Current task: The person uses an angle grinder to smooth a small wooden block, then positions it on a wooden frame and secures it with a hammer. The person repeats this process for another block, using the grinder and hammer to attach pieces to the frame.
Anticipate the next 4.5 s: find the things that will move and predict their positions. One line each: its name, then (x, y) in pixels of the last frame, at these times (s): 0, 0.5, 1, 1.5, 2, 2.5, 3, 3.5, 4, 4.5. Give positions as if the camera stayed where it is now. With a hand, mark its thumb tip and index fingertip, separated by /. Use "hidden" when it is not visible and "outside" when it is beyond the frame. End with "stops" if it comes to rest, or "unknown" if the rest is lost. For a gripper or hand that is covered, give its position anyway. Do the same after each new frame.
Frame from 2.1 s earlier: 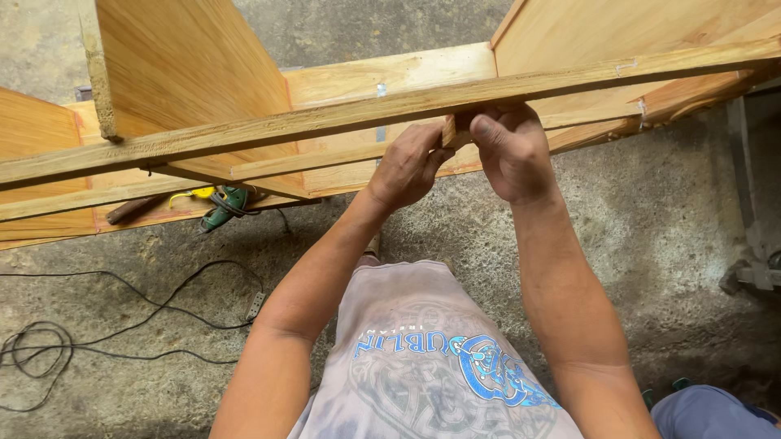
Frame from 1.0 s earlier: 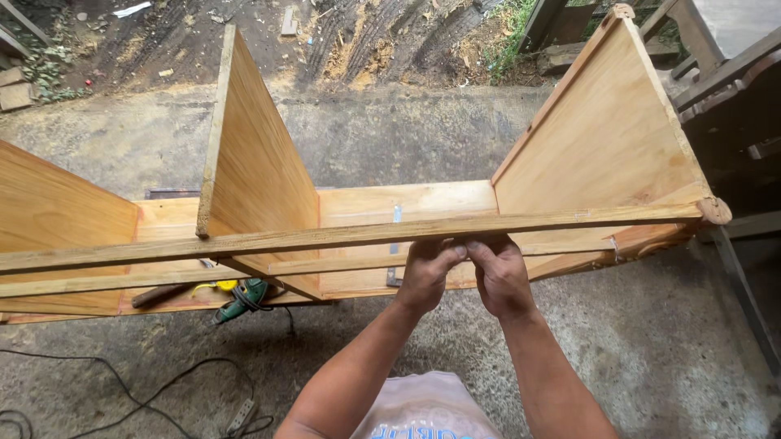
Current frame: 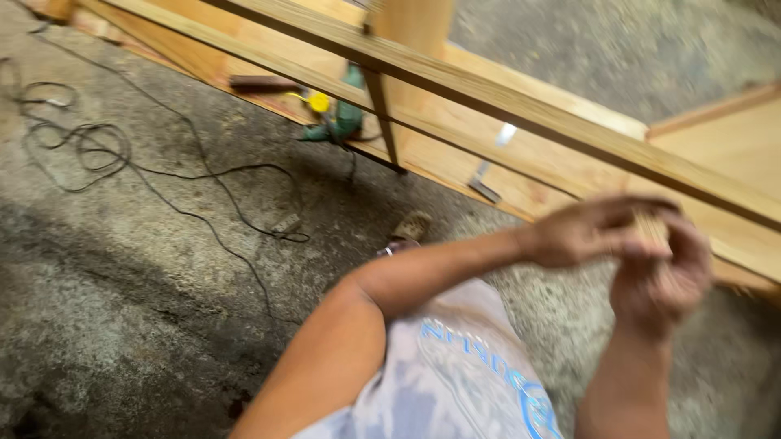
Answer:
small wooden block: (650, 232) (436, 273) (217, 245) (134, 219) (197, 272) (212, 272) (98, 200) (68, 197) hidden hidden
yellow angle grinder: hidden hidden hidden hidden outside outside (11, 54) outside outside (8, 107)
left hand: (645, 243)/(670, 203) (440, 302)/(436, 277) (208, 238)/(213, 223) (125, 213)/(134, 205) (192, 255)/(197, 266) (210, 252)/(218, 266) (97, 188)/(97, 190) (65, 189)/(65, 193) (74, 131)/(28, 136) (84, 120)/(46, 111)
right hand: (665, 237)/(665, 215) (454, 280)/(451, 256) (301, 238)/(303, 230) (216, 167)/(225, 171) (90, 23)/(103, 33) (132, 6)/(152, 21) (32, 65)/(41, 69) outside outside (27, 102)/(35, 104)

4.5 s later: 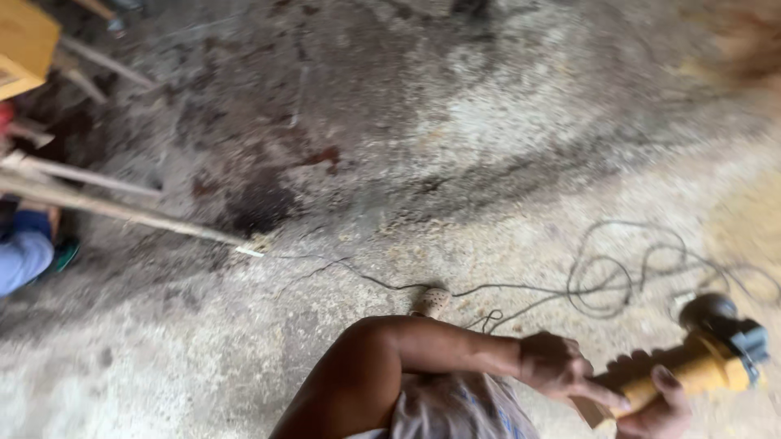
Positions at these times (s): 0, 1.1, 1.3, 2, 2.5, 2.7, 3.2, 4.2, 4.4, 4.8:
small wooden block: hidden hidden (578, 289) (557, 271) (557, 273) (558, 271) stops
yellow angle grinder: (674, 372) (684, 350) (712, 336) (633, 393) (624, 385) (627, 386) (632, 384) (624, 390) stops
left hand: (587, 407)/(628, 410) (583, 393)/(622, 390) (580, 322)/(578, 290) (549, 268)/(573, 258) (561, 268)/(575, 262) (559, 268)/(573, 260) (561, 268)/(575, 260) (563, 266)/(578, 256) stops
right hand: (660, 377)/(655, 361) (656, 353)/(650, 336) (677, 354)/(669, 338) outside/(597, 414) outside/(589, 398) (589, 438)/(590, 397) (597, 438)/(594, 393) outside/(589, 404) outside/(588, 402) outside/(584, 400)

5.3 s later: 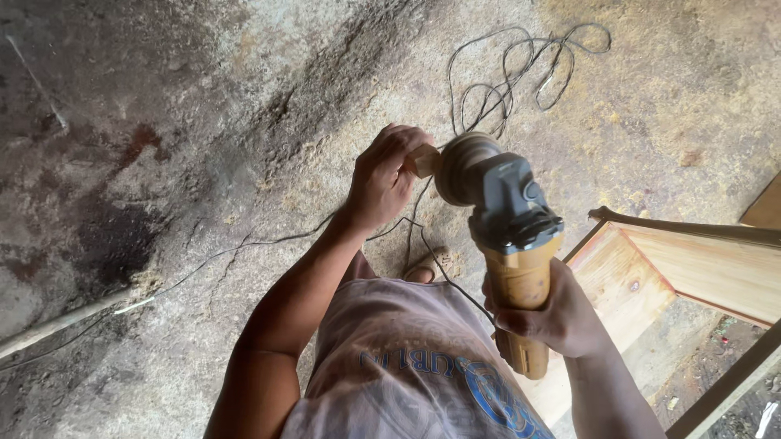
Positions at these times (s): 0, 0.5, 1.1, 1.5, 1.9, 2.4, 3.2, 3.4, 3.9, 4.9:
small wooden block: (421, 161) (421, 165) (422, 167) (425, 159) (406, 141) (380, 164) (431, 175) (414, 195) (441, 179) (437, 173)
yellow angle grinder: (515, 250) (506, 249) (509, 251) (537, 254) (554, 233) (528, 230) (563, 274) (556, 270) (530, 274) (537, 272)
left hand: (426, 155)/(427, 136) (428, 155)/(433, 143) (429, 159)/(431, 146) (422, 155)/(426, 137) (425, 155)/(416, 125) (380, 195)/(400, 187) (430, 196)/(435, 176) (430, 197)/(434, 172) (434, 175)/(444, 159) (432, 167)/(439, 151)
right hand: (502, 321)/(494, 279) (489, 318)/(488, 275) (492, 319)/(488, 275) (514, 323)/(505, 279) (533, 298)/(518, 259) (508, 275)/(510, 247) (543, 331)/(532, 287) (536, 329)/(525, 288) (513, 340)/(506, 296) (516, 336)/(509, 291)

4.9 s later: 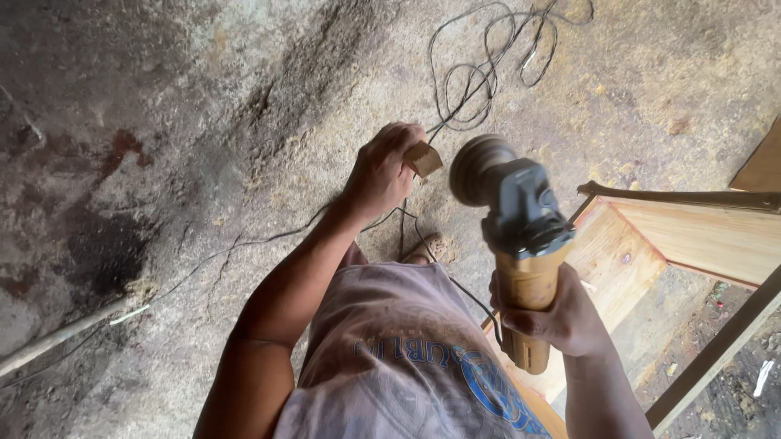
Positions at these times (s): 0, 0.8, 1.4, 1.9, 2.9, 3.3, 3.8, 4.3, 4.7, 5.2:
yellow angle grinder: (527, 252) (511, 247) (502, 247) (521, 255) (510, 254) (522, 260) (508, 271) (509, 265) (527, 265) (497, 264)
left hand: (417, 152)/(423, 135) (426, 152)/(430, 139) (431, 150)/(432, 142) (432, 149)/(433, 138) (436, 149)/(440, 140) (435, 148)/(438, 131) (432, 147)/(433, 132) (430, 149)/(433, 137) (426, 156)/(426, 137) (426, 158)/(431, 143)
right hand: (509, 317)/(501, 273) (490, 310)/(490, 266) (486, 311)/(487, 273) (501, 320)/(500, 274) (489, 319)/(491, 276) (502, 325)/(499, 281) (494, 336)/(494, 284) (488, 330)/(487, 288) (501, 329)/(499, 288) (488, 324)/(486, 279)

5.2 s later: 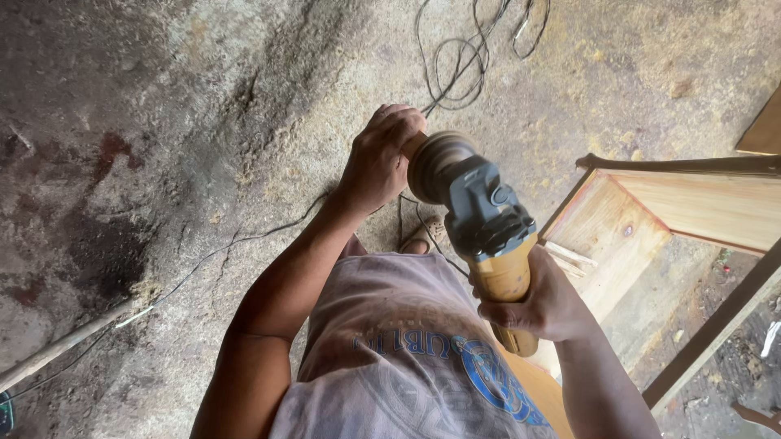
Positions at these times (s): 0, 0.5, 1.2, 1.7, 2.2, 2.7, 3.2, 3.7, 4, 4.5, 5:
small wooden block: (414, 145) (396, 142) (479, 276) (521, 248) (553, 211) (416, 202) (469, 199) (443, 198) (447, 179) (570, 198) (567, 297)
yellow angle grinder: (492, 246) (511, 225) (533, 199) (599, 211) (603, 240) (611, 243) (596, 237) stops
left hand: (414, 138)/(419, 122) (408, 138)/(413, 131) (479, 265)/(491, 235) (518, 229)/(534, 217) (552, 217)/(554, 203) (438, 205)/(408, 193) (493, 204)/(457, 197) (463, 202)/(436, 192) (462, 191)/(439, 177) (571, 198)/(577, 205) (595, 288)/(586, 288)
right hand: (484, 308)/(480, 262) (502, 288)/(499, 249) (546, 197)/(544, 190) (634, 207)/(607, 196) (640, 233)/(619, 223) (633, 224)/(625, 230) (595, 208)/(615, 242) (596, 213)/(608, 248) (606, 211)/(620, 238) (576, 221)/(552, 222) (556, 316)/(549, 312)

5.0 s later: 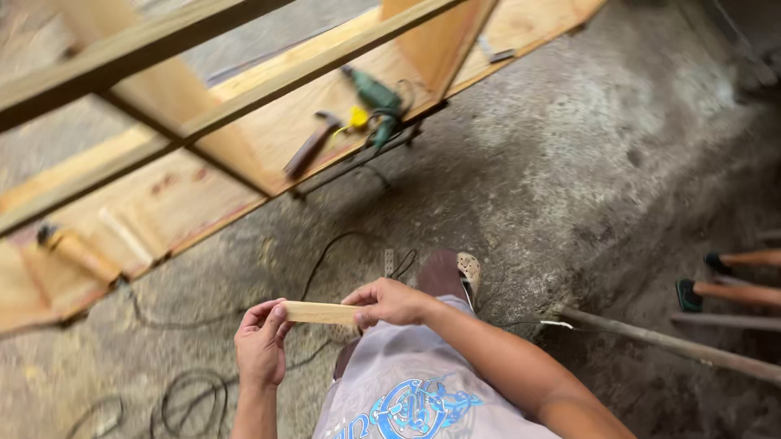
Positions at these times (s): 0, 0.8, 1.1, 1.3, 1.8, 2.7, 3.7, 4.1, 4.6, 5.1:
small wooden block: (322, 313) (665, 87) (683, 10) outside outside outside outside outside outside outside
left hand: (279, 307)/(279, 301) (674, 99)/(662, 94) (696, 28)/(684, 22) outside outside outside outside outside outside outside
right hand: (358, 317)/(346, 307) (668, 129)/(654, 115) (693, 40)/(677, 30) outside outside outside outside outside outside outside

